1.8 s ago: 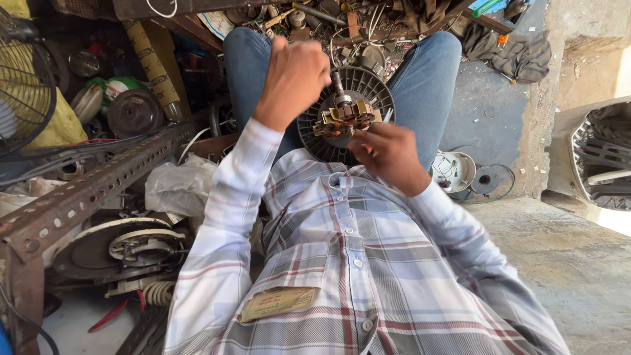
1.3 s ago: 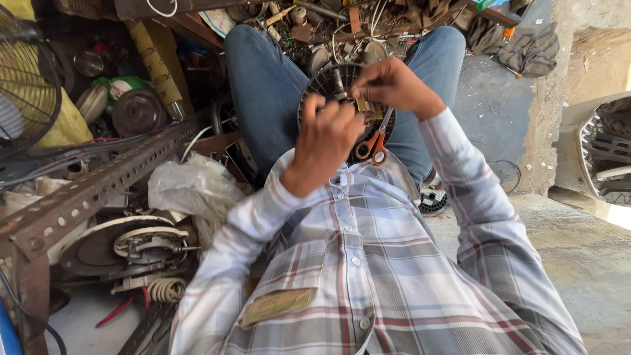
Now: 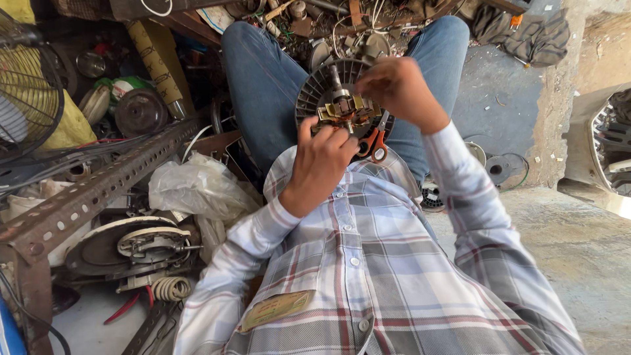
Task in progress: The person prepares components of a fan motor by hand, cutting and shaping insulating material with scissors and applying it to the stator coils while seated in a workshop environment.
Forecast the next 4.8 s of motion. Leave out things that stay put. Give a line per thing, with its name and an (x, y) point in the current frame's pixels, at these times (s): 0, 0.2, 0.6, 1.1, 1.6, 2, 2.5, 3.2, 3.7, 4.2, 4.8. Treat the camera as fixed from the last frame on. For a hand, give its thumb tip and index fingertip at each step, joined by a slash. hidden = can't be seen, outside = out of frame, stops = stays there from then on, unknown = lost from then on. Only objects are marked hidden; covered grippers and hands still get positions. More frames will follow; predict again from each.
thin copper winding wire: (286, 105) (282, 109) (285, 109) (289, 109) (283, 109) (279, 109) (273, 109) (277, 113) (280, 116) hidden hidden
left hand: (357, 145)/(353, 140) (347, 153)/(342, 151) (331, 59)/(321, 60) (356, 152)/(354, 152) (330, 76)/(324, 83) (359, 68)/(349, 76) (346, 154)/(342, 149) (358, 67)/(348, 73) (349, 158)/(345, 154) (344, 49)/(336, 54) (347, 52)/(340, 53)
right hand: (364, 86)/(362, 81) (356, 140)/(351, 124) (353, 122)/(362, 120) (361, 97)/(357, 93) (350, 158)/(350, 144) (347, 88)/(344, 85) (361, 131)/(356, 123) (346, 89)/(341, 84) (363, 123)/(361, 114) (365, 91)/(374, 94) (347, 84)/(339, 79)

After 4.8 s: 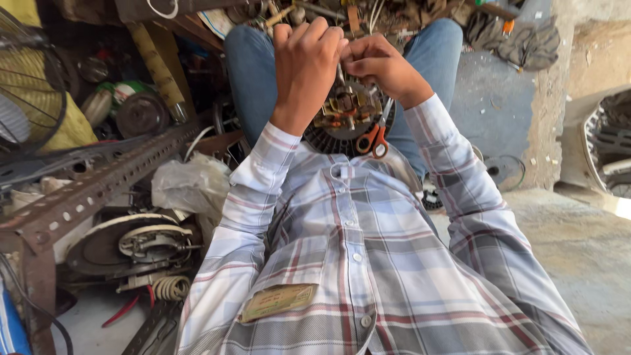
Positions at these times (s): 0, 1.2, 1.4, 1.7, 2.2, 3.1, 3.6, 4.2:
fan motor stator with shaft and copper coils: (347, 108) (348, 106) (350, 105) (350, 100) (353, 96) (345, 105) (352, 102) (349, 100)
left hand: (346, 38)/(338, 39) (347, 50)/(337, 50) (362, 31)/(354, 37) (360, 133)/(356, 123) (363, 138)/(361, 135) (334, 68)/(325, 69) (353, 70)/(355, 78) (331, 105)/(325, 109)
right hand: (345, 72)/(337, 68) (368, 100)/(384, 100) (345, 69)/(342, 62) (355, 80)/(353, 77) (384, 105)/(386, 95) (347, 136)/(350, 122) (349, 69)/(350, 66) (350, 140)/(349, 116)

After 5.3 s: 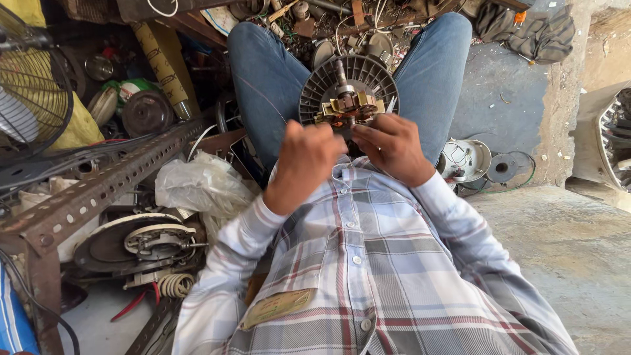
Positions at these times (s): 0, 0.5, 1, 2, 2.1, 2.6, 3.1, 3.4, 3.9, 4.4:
fan motor stator with shaft and copper coils: (349, 107) (345, 122) (342, 115) (345, 109) (342, 113) (350, 111) (357, 119) (346, 111) (349, 115) (361, 113)
thin copper winding wire: (277, 110) (281, 118) (285, 125) (283, 89) (290, 113) hidden hidden hidden hidden hidden
left hand: (344, 148)/(337, 152) (343, 53)/(333, 59) (356, 161)/(347, 160) (357, 121)/(353, 120) (354, 141)/(355, 138) (333, 108)/(326, 114) (358, 74)/(350, 78) (349, 152)/(352, 148) (330, 84)/(326, 94) (355, 103)/(352, 106)
right hand: (357, 138)/(354, 127) (350, 91)/(354, 81) (354, 90)/(351, 84) (349, 95)/(349, 93) (353, 98)/(351, 93) (353, 148)/(350, 128) (355, 85)/(349, 83) (360, 88)/(358, 81) (350, 151)/(350, 130) (353, 90)/(350, 87)

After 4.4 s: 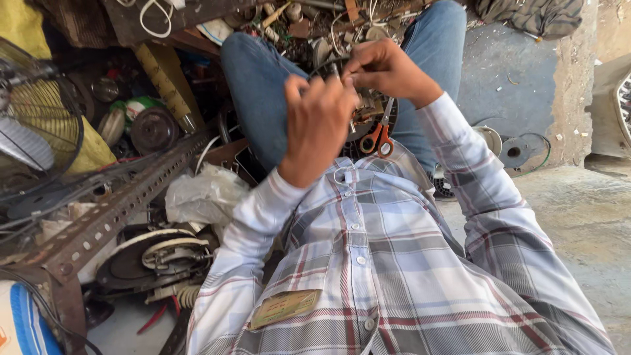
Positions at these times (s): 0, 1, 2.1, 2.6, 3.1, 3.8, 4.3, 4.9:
fan motor stator with shaft and copper coils: (359, 106) (347, 117) (339, 113) (339, 109) (329, 100) (327, 99) (328, 84) (339, 109)
thin copper winding wire: hidden hidden hidden hidden (323, 86) (272, 95) (268, 74) (309, 70)
left hand: (351, 96)/(347, 99) (340, 55)/(330, 59) (317, 66)/(308, 72) (308, 65)/(302, 69) (311, 59)/(303, 63) (343, 105)/(338, 98) (334, 109)/(314, 83) (326, 133)/(307, 113)
right hand: (349, 82)/(345, 79) (343, 87)/(341, 73) (343, 150)/(344, 141) (366, 99)/(363, 84) (355, 76)/(349, 80) (324, 88)/(322, 85) (348, 67)/(347, 58) (366, 93)/(362, 89)

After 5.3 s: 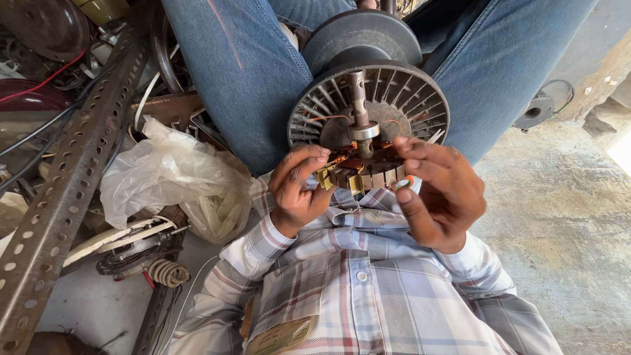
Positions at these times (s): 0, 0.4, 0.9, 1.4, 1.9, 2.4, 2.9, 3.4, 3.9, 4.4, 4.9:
fan motor stator with shaft and copper coils: (366, 171) (371, 171) (376, 186) (378, 185) (380, 186) (377, 185) (376, 180) (377, 172) (378, 175) (381, 179) (358, 191)
left hand: (339, 171)/(322, 155) (346, 178)/(327, 156) (348, 192)/(329, 169) (344, 200)/(333, 168) (337, 191)/(338, 167) (337, 191)/(336, 163) (335, 188)/(334, 158) (333, 186)/(334, 155) (334, 188)/(335, 156) (338, 190)/(338, 157) (349, 209)/(328, 167)
right hand: (400, 187)/(407, 163) (383, 202)/(387, 188) (407, 214)/(420, 196) (410, 209)/(422, 206) (403, 216)/(421, 207) (363, 229)/(386, 199) (378, 221)/(393, 197) (410, 201)/(426, 178) (421, 208)/(416, 188) (398, 222)/(400, 187) (379, 215)/(382, 171)

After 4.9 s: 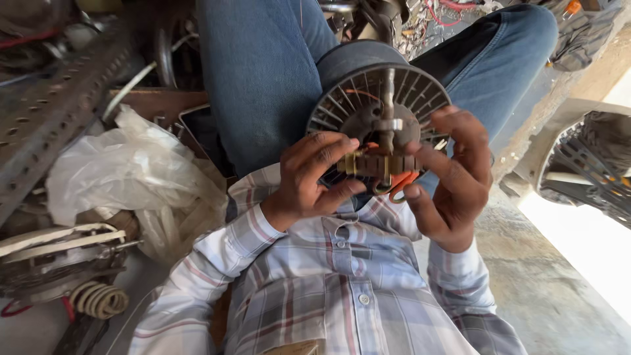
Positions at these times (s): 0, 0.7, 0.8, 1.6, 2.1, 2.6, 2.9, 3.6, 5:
fan motor stator with shaft and copper coils: (382, 164) (369, 148) (370, 148) (367, 155) (368, 159) (371, 158) (365, 156) (422, 116) (422, 131)
left hand: (362, 185)/(353, 138) (351, 192)/(335, 130) (350, 192)/(335, 131) (350, 181)/(332, 133) (351, 188)/(337, 145) (351, 186)/(338, 143) (331, 174)/(320, 140) (384, 135)/(385, 93) (385, 146)/(370, 86)
right hand: (406, 184)/(410, 145) (419, 172)/(404, 160) (415, 183)/(399, 167) (433, 172)/(416, 161) (426, 177)/(407, 160) (430, 181)/(408, 177) (417, 159)/(402, 146) (448, 151)/(483, 107) (442, 163)/(497, 144)

